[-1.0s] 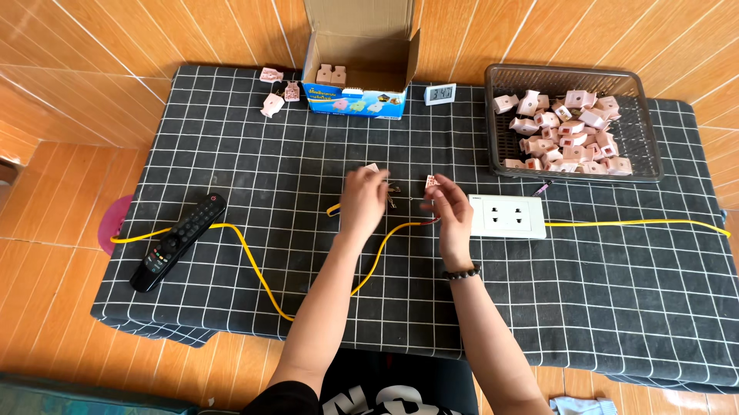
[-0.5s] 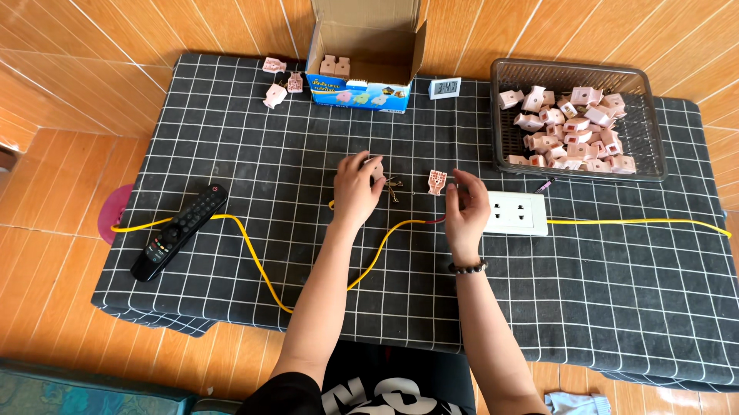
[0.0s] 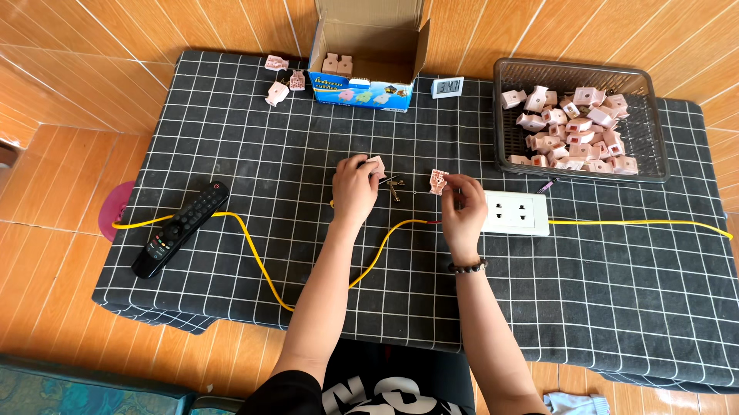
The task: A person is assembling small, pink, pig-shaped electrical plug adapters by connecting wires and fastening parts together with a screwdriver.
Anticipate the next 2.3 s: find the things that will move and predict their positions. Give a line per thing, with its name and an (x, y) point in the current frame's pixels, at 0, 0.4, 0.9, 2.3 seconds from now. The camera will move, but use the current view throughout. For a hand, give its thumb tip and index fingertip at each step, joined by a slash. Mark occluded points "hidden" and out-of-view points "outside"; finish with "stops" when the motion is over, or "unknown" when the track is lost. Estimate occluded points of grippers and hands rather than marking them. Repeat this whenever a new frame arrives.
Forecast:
small brass plug prong: (395, 182) (395, 182) (398, 184) (415, 181)
left hand: (377, 177)/(376, 167) (382, 175)/(384, 166) (394, 187)/(395, 183) (410, 179)/(417, 179)
right hand: (449, 188)/(446, 178) (433, 193)/(436, 184) (427, 194)/(434, 189) (420, 199)/(431, 172)

